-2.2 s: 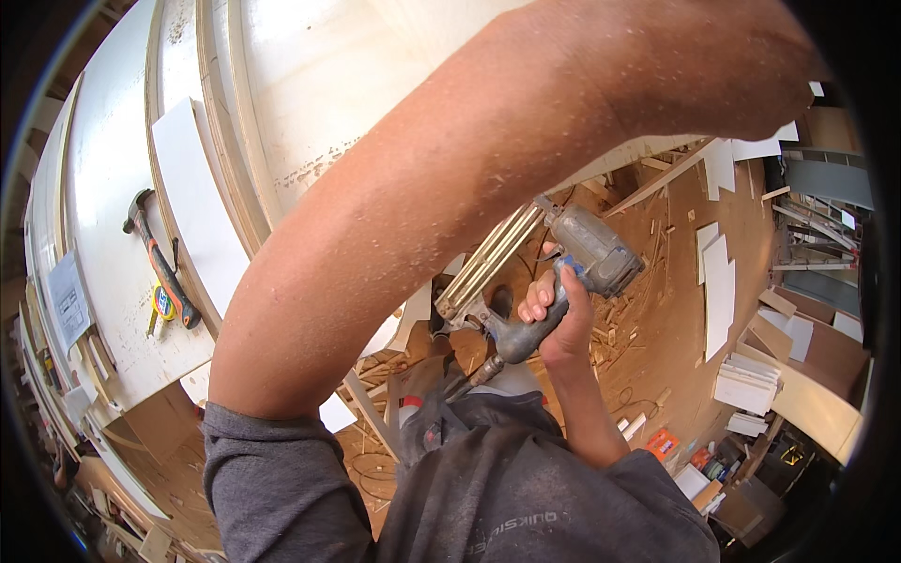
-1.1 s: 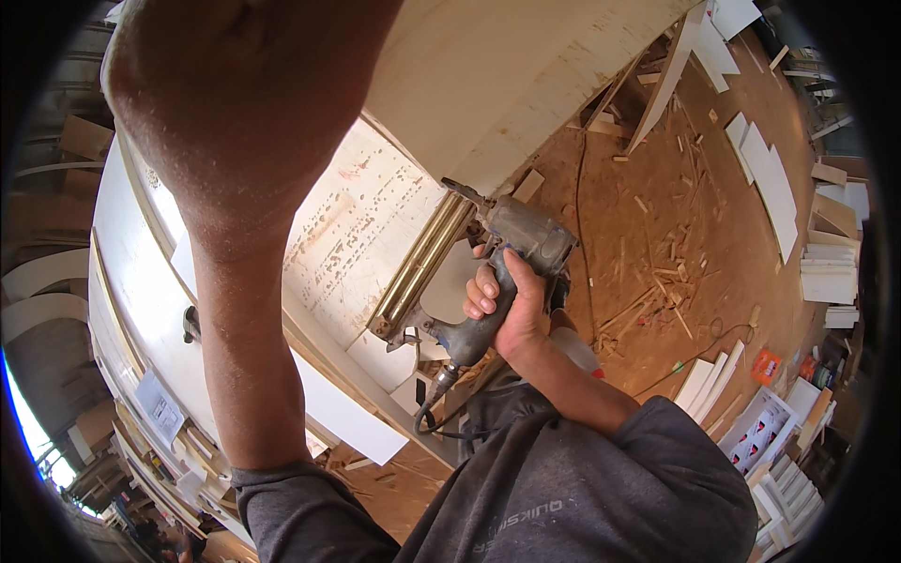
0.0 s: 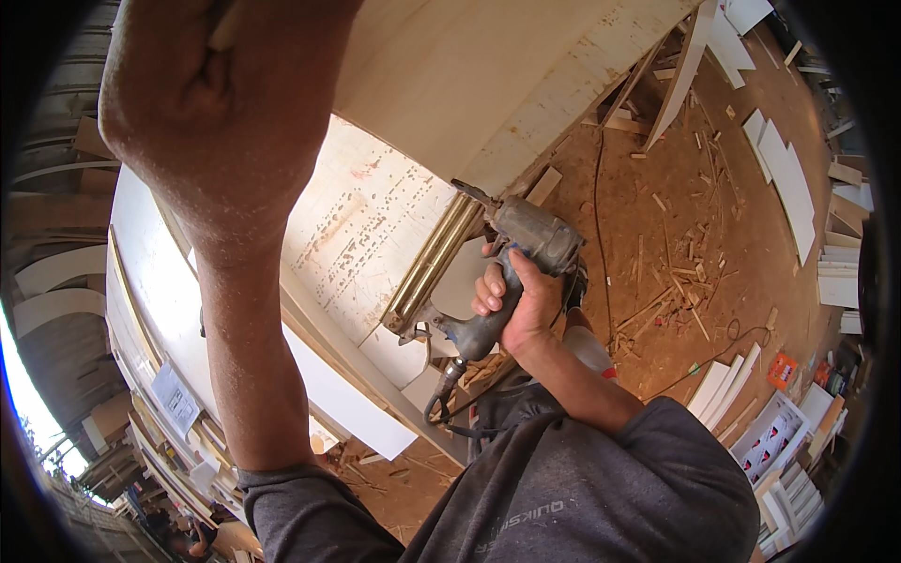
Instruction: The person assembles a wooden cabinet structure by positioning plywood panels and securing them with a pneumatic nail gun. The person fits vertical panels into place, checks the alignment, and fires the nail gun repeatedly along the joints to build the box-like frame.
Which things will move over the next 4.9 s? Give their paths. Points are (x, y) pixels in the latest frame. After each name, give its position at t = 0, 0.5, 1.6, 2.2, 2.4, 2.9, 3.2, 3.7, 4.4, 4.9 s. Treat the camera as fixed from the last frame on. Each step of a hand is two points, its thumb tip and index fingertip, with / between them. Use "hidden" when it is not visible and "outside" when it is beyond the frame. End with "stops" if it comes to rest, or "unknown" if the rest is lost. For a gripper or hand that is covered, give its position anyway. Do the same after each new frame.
gray pneumatic nail gun: (493, 267) (522, 245) (607, 206) (711, 226) (707, 199) (685, 138) (686, 138) (675, 172) (662, 182) (578, 156)
left hand: outside outside (263, 37)/outside (307, 40)/(218, 7) (298, 73)/(218, 46) (332, 94)/(262, 82) (313, 92)/(256, 80) (317, 113)/(277, 85) (278, 44)/outside (281, 50)/outside
right hand: (517, 249)/(491, 249) (548, 243)/(524, 238) (616, 263)/(577, 177) (706, 230)/(700, 231) (706, 200)/(701, 202) (687, 140)/(685, 141) (686, 139)/(686, 143) (676, 181)/(673, 183) (648, 255)/(641, 241) (557, 254)/(563, 251)

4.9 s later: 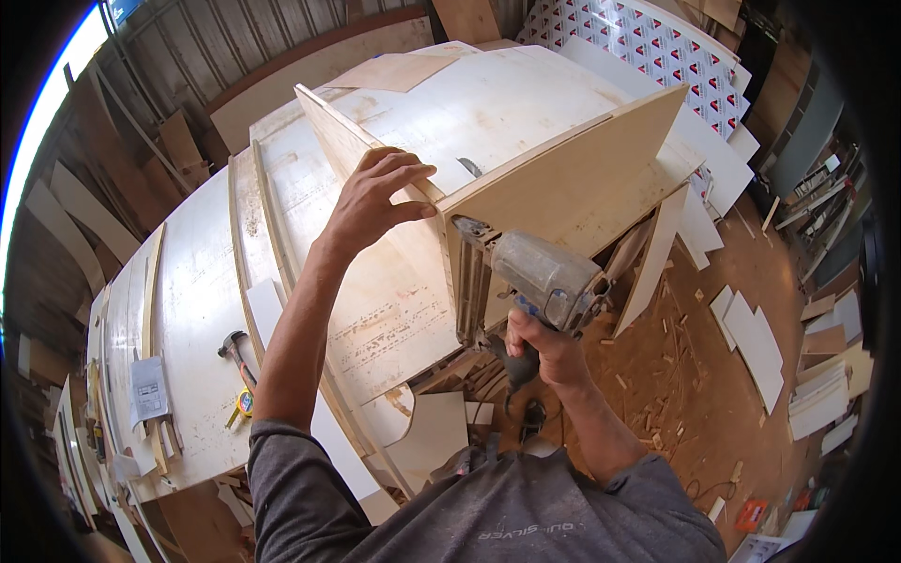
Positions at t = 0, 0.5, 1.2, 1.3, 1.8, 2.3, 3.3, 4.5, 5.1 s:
gray pneumatic nail gun: (524, 281) (517, 290) (512, 298) (509, 297) (515, 331) (521, 335) (493, 344) (478, 356) (475, 358)
left hand: (430, 214)/(432, 169) (425, 209)/(435, 169) (427, 190)/(430, 166) (428, 191)/(430, 166) (418, 199)/(396, 162) (459, 307)/(446, 285) (454, 174)/(438, 200) (455, 175)/(430, 201) (450, 173)/(427, 197)
right hand: (513, 310)/(516, 317) (501, 319)/(499, 316) (492, 322)/(498, 324) (492, 325)/(497, 323) (504, 348)/(507, 356) (509, 353)/(512, 363) (475, 357)/(482, 361) (479, 357)/(470, 352) (473, 361)/(464, 354)

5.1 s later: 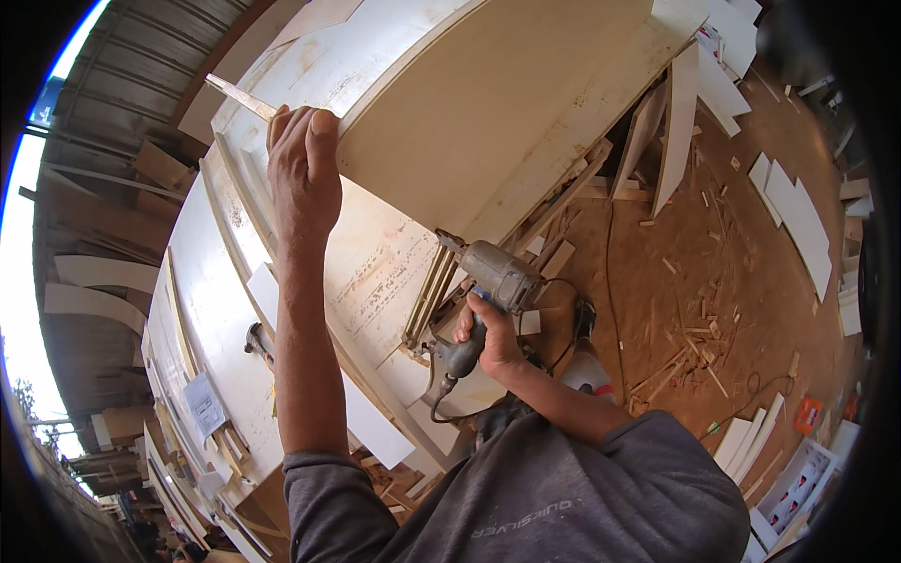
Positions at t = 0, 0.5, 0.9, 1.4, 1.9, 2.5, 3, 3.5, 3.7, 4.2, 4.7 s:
gray pneumatic nail gun: (476, 293) (469, 293) (469, 301) (597, 261) (760, 146) outside (623, 8) hidden hidden hidden hidden
left hand: (321, 106)/(325, 140) (344, 105)/(331, 144) (391, 111)/(352, 134) (345, 174)/(313, 187) (295, 244)/(267, 218) outside/(493, 7) outside/(496, 26) outside/(497, 18) outside (606, 161)/(587, 148) (583, 384)/(584, 382)
right hand: (472, 298)/(464, 288) (474, 290)/(473, 313) (472, 289)/(463, 278) (611, 257)/(600, 255) (761, 131)/(756, 142) outside (630, 25)/(623, 5) (619, 16)/outside (625, 9)/outside (636, 177)/(625, 163) (556, 242)/(542, 240)

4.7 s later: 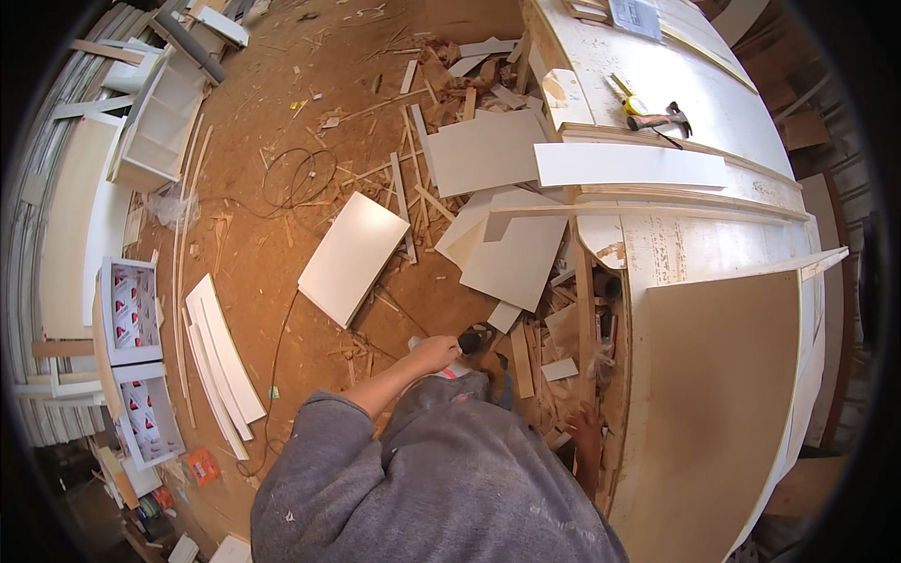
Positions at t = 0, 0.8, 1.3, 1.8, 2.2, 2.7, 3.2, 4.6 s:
white rectangular plywood panel: (352, 259) (352, 259) (352, 259) (352, 259) (352, 259) (352, 253) (318, 249) (487, 429)
left hand: (459, 351)/(455, 350) (362, 356)/(365, 360) (281, 338)/(284, 344) (321, 353)/(329, 359) (340, 402)/(347, 410) (356, 423)/(361, 430) (323, 357)/(333, 366) (463, 298)/(489, 278)
right hand: (575, 413)/(580, 402) (514, 383)/(518, 381) (434, 378)/(442, 366) (384, 266)/(389, 264) (413, 242)/(418, 242) (408, 239)/(419, 235) (335, 258)/(346, 263) (476, 533)/(493, 525)

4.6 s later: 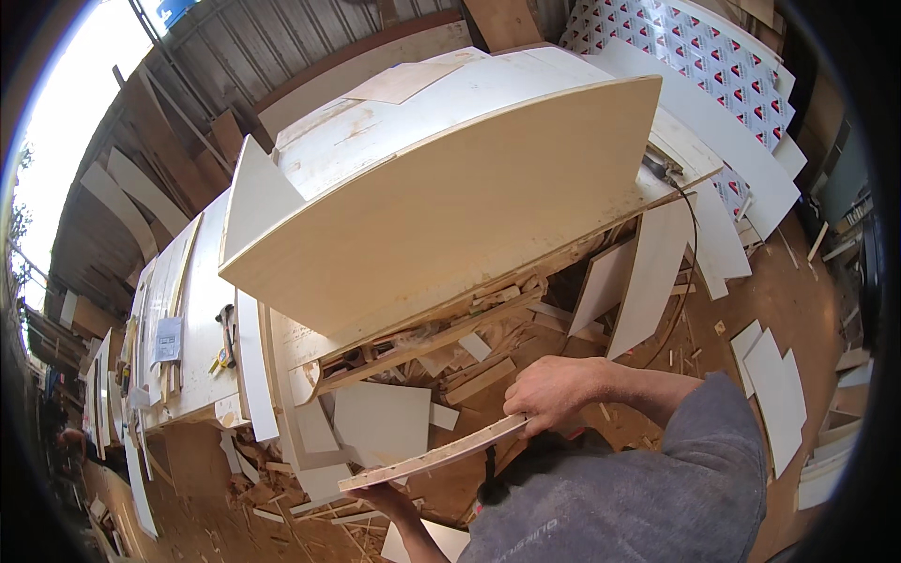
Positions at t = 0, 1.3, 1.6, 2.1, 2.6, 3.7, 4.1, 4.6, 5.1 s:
white rectangular plywood panel: (434, 457) (785, 288) (769, 211) (694, 112) (626, 70) (627, 84) (635, 90) (635, 92) (615, 98)
right hand: (530, 435)/(526, 417) (789, 435)/(793, 421) (771, 337)/(774, 328) (698, 188)/(704, 185) (642, 150)/(646, 148) (630, 173)/(619, 165) (627, 189)/(625, 180) stops

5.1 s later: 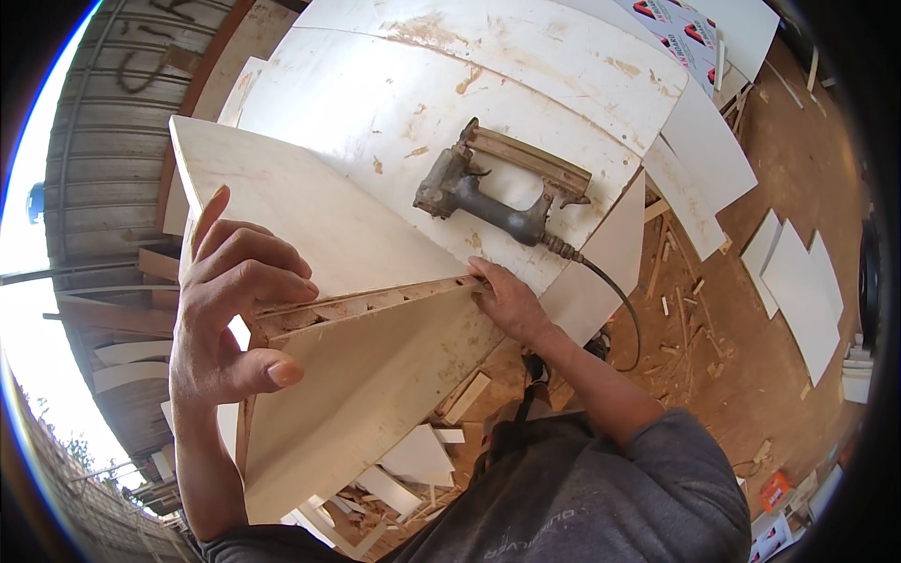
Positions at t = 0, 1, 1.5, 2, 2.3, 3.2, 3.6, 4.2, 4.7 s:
left hand: (311, 403)/(293, 297) (331, 391)/(298, 310) (328, 393)/(297, 313) (323, 367)/(301, 311) (314, 362)/(298, 314) (311, 337)/(294, 300) (318, 334)/(297, 299) (312, 337)/(297, 304) (312, 342)/(296, 304)

